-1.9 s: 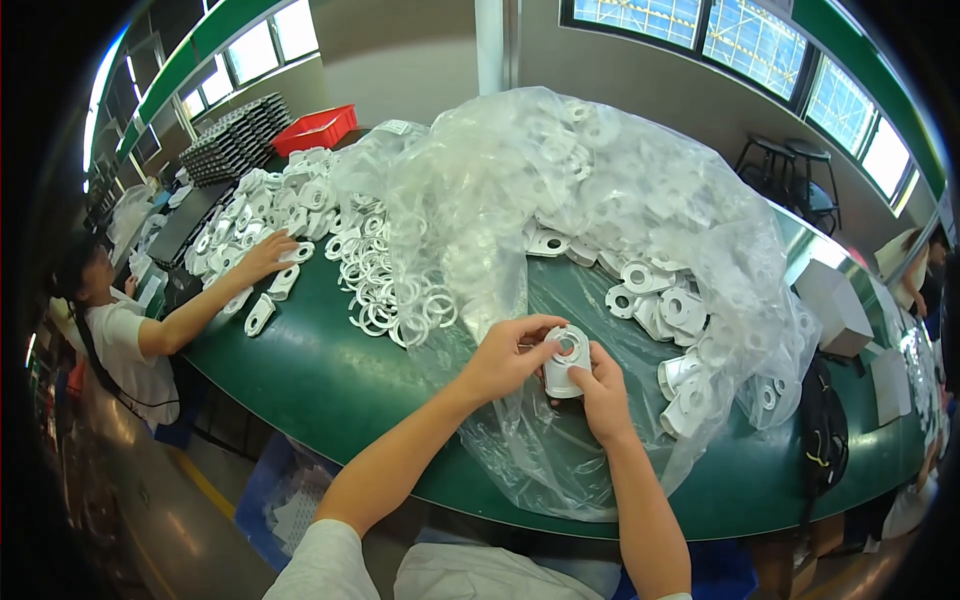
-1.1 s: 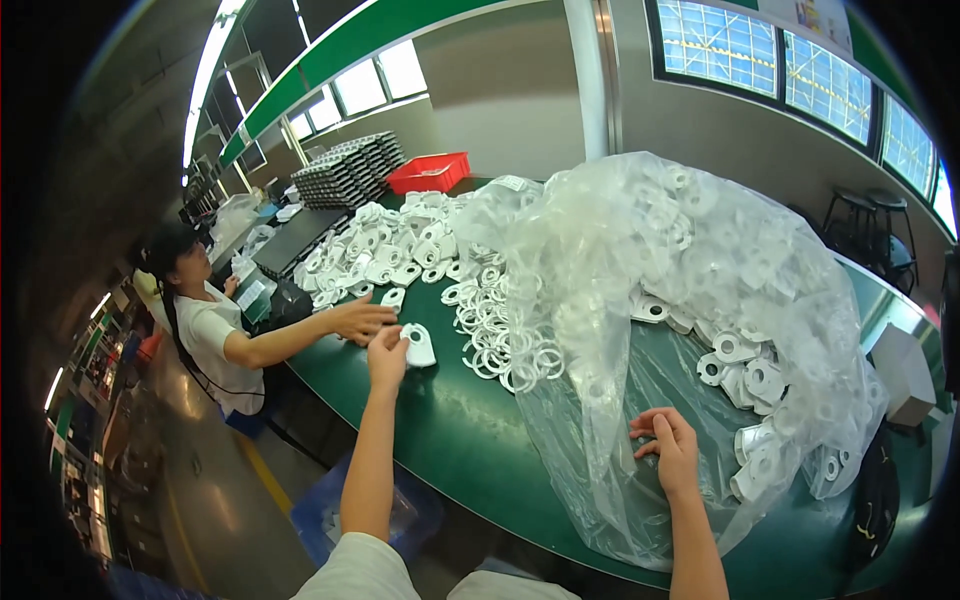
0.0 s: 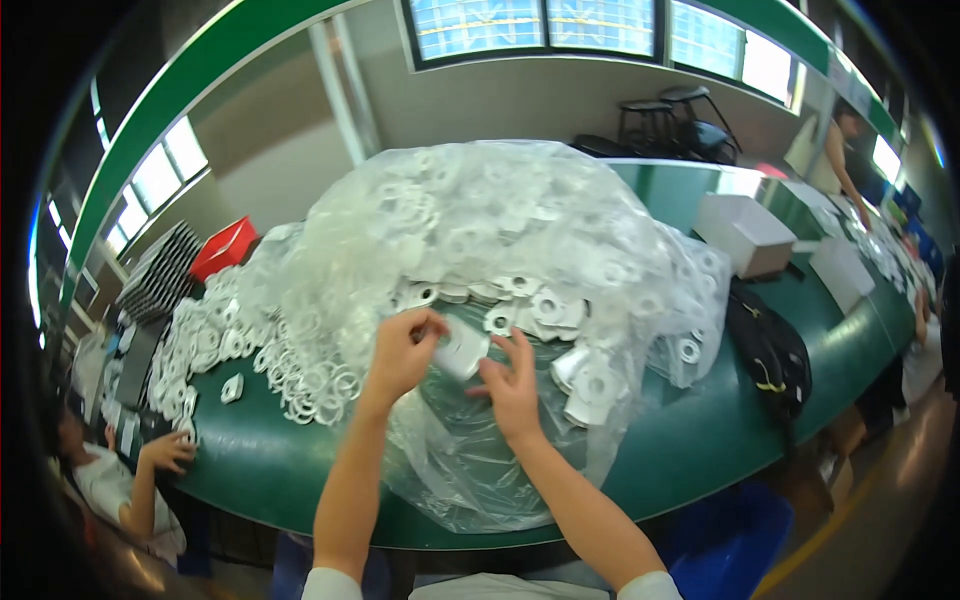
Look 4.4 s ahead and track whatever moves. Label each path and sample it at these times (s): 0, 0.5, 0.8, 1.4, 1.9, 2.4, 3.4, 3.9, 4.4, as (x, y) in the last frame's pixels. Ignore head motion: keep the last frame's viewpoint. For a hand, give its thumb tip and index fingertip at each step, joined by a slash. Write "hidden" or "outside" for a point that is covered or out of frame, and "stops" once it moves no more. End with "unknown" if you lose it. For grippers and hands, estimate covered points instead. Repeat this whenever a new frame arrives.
white plastic housing with round hole: (459, 348) (463, 377) (467, 374) (460, 382) stops
white round ring insert: hidden (692, 336) (693, 354) (461, 366) stops
white C-shaped clip: hidden hidden hidden hidden hidden (317, 404) (380, 368) (455, 352) (459, 364)
left hand: (438, 336)/(444, 333) (680, 363)/(680, 358) (680, 366)/(680, 357) (458, 396)/(468, 380) (437, 402)/(446, 374) (309, 413)/(310, 400) (381, 365)/(385, 361) (440, 366)/(440, 354) (452, 376)/(448, 360)
right hand: (481, 360)/(498, 333) (468, 366)/(467, 363) (465, 374)/(466, 360) (472, 388)/(471, 364) (482, 379)/(478, 368) (476, 379)/(472, 370) (473, 378)/(471, 369) (474, 388)/(472, 367) (472, 394)/(470, 367)

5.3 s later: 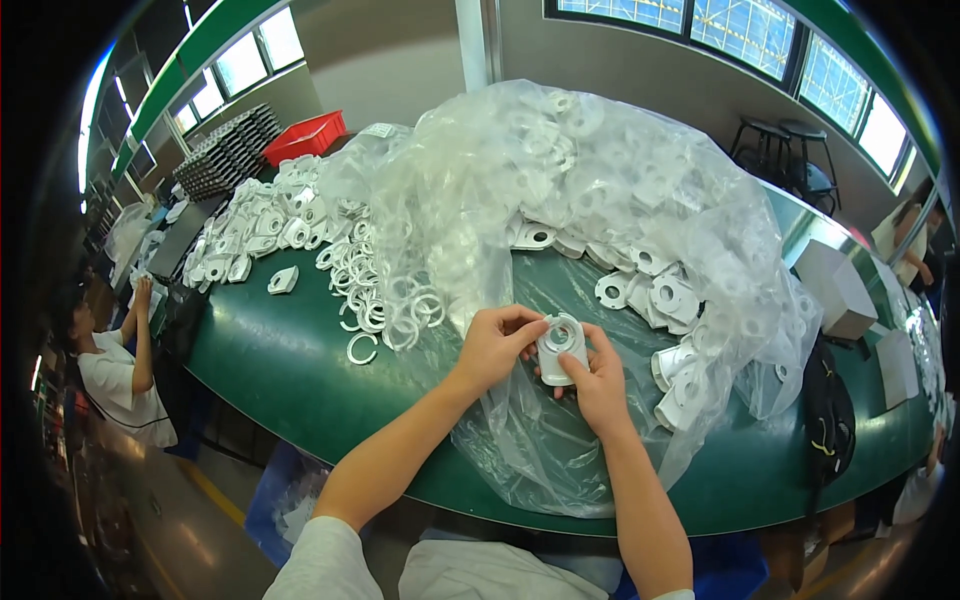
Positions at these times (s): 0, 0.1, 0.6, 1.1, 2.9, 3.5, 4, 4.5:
white plastic housing with round hole: (561, 351) (562, 352) (569, 356) (558, 366) (298, 319) (276, 306) stops
white plastic housing with round hole: (612, 289) (612, 289) (612, 289) (612, 289) (612, 289) (616, 290) (539, 329) (541, 365)
left hand: (544, 325)/(548, 324) (544, 325)/(549, 324) (552, 332)/(560, 319) (554, 339)/(566, 330) (290, 317)/(285, 309) (602, 308)/(600, 290) (533, 317)/(533, 305) (361, 351)/(353, 348)
right hand: (562, 355)/(565, 328) (563, 353)/(564, 328) (585, 333)/(563, 337) (567, 345)/(549, 349) (559, 356)/(551, 347) (569, 347)/(562, 337) (568, 346)/(593, 307) (547, 359)/(542, 349)

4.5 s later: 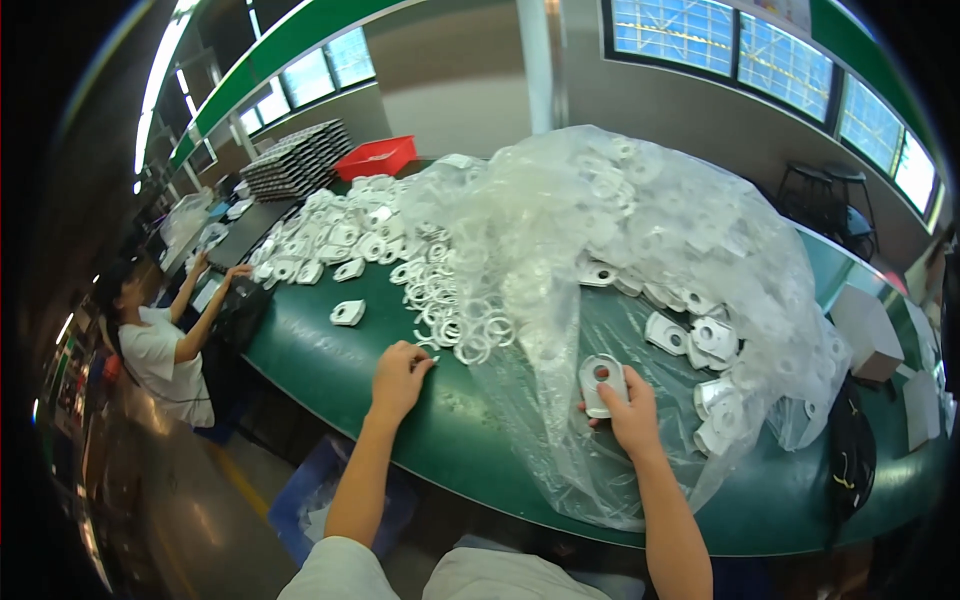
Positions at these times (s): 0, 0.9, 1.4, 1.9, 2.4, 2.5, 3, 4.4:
white plastic housing with round hole: (602, 385) (611, 383) (613, 380) (623, 366) (618, 376) (620, 375) (621, 372) (614, 379)
white C-shaped clip: (426, 354) hidden hidden hidden (572, 348) (571, 362) (581, 351) (615, 357)
white round ring insert: hidden hidden hidden (617, 342) (613, 363) (615, 363) (621, 361) (615, 367)
left hand: (431, 362)/(423, 358) (740, 433)/(750, 429) (777, 392)/(774, 389) (615, 328)/(607, 333) (588, 345)/(582, 344) (577, 341)/(578, 341) (570, 336)/(574, 333) (599, 358)/(604, 345)
right hand: (604, 383)/(601, 374) (583, 373)/(582, 370) (581, 375)/(580, 371) (601, 381)/(601, 355) (614, 374)/(608, 361) (617, 372)/(609, 361) (633, 365)/(616, 359) (615, 381)/(610, 362)

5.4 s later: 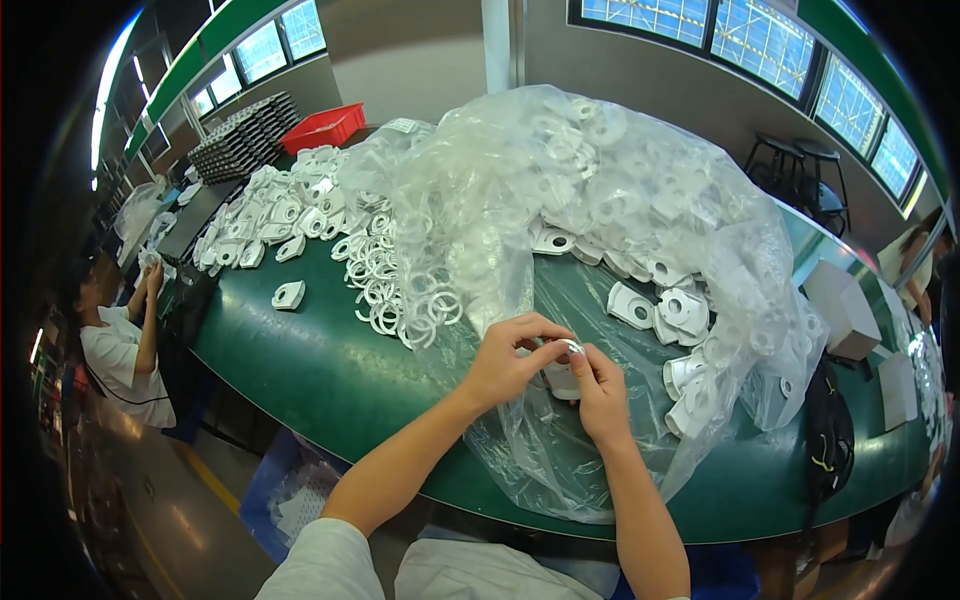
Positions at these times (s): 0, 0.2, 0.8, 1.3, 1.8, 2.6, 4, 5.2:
white round ring insert: hidden hidden (553, 374) (556, 364) (563, 358) (575, 349) hidden (577, 354)
right hand: (578, 350)/(559, 359) (574, 354)/(557, 361) (569, 359)/(555, 376) (574, 357)/(564, 370) (575, 362)/(572, 375) (578, 369)/(574, 345) (584, 365)/(583, 356) (594, 351)/(578, 359)

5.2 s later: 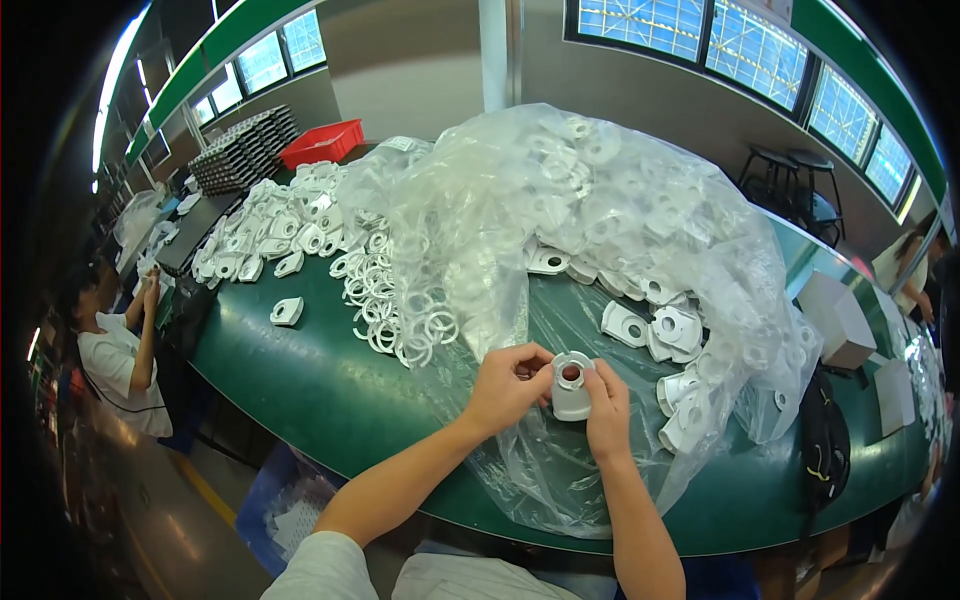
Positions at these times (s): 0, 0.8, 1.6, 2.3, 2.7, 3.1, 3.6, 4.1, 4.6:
white plastic housing with round hole: (571, 385) (571, 391) (570, 379) (328, 348) (308, 275) stops
white plastic housing with round hole: (626, 325) (626, 325) (626, 325) (626, 325) (626, 325) (629, 329) (601, 365) (593, 368) (570, 350)
white round ring insert: (571, 372) (572, 376) (572, 365) (321, 339) hidden hidden hidden hidden hidden
small clear plastic bag of rings: (783, 378) (783, 378) (783, 378) (783, 378) (783, 378) (783, 378) (783, 378) (771, 352) (751, 340)
left hand: (553, 367)/(558, 363) (565, 383)/(569, 362) (562, 382)/(569, 353) (309, 335)/(315, 337) (333, 301)/(326, 285) (605, 326)/(613, 311) (696, 414)/(707, 402) (749, 369)/(747, 362) (715, 323)/(714, 316)
right hand: (588, 369)/(573, 377) (583, 373)/(568, 375) (577, 386)/(570, 360) (563, 379)/(554, 376) (548, 380)/(540, 380) (579, 364)/(566, 355) (588, 352)/(578, 339) (552, 357)/(550, 339) (520, 351)/(519, 332)

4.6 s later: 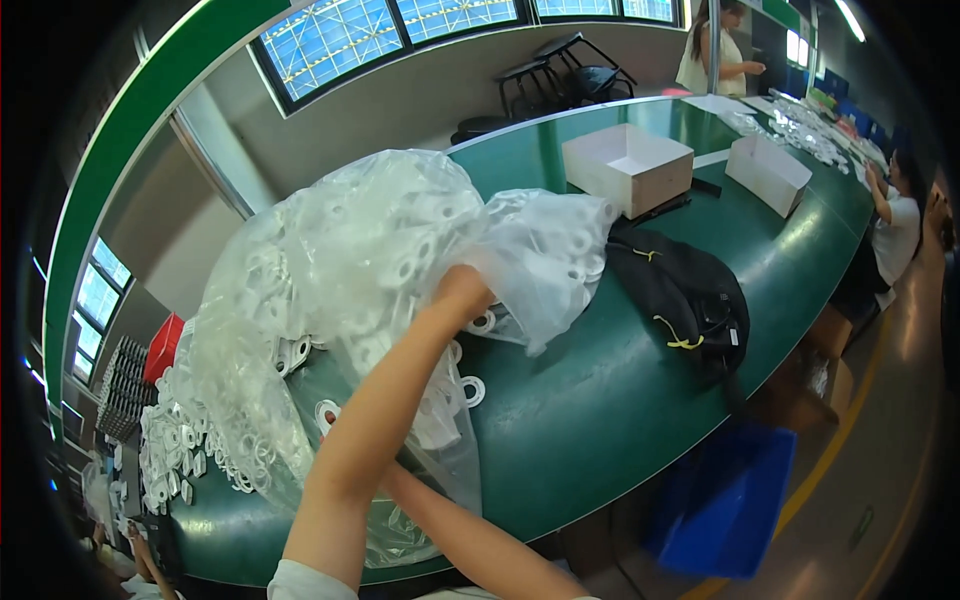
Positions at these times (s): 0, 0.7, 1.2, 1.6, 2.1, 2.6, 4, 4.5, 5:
white plastic housing with round hole: (327, 420) (327, 412) (332, 424) (324, 433) (310, 457) (317, 452) (320, 443) (315, 444) (311, 445)
white round ring insert: hidden hidden (504, 326) (337, 412) (343, 430) (352, 422) stops
white C-shaped clip: hidden hidden hidden hidden hidden hidden (321, 412) (335, 412) (343, 414)
left hand: (491, 277)/(491, 271) (490, 327)/(505, 305) (510, 335)/(520, 319) (334, 406)/(328, 391) (338, 428)/(333, 419) (263, 493)/(252, 483) (308, 419)/(315, 414) (324, 426)/(329, 422) (332, 427)/(339, 424)
right hand: (321, 435)/(322, 418) (326, 446)/(324, 417) (338, 430)/(335, 416) (347, 442)/(336, 412) (346, 439)/(340, 430) (355, 423)/(350, 423) (359, 413)/(352, 414) (357, 428)/(347, 412) (357, 435)/(347, 415)

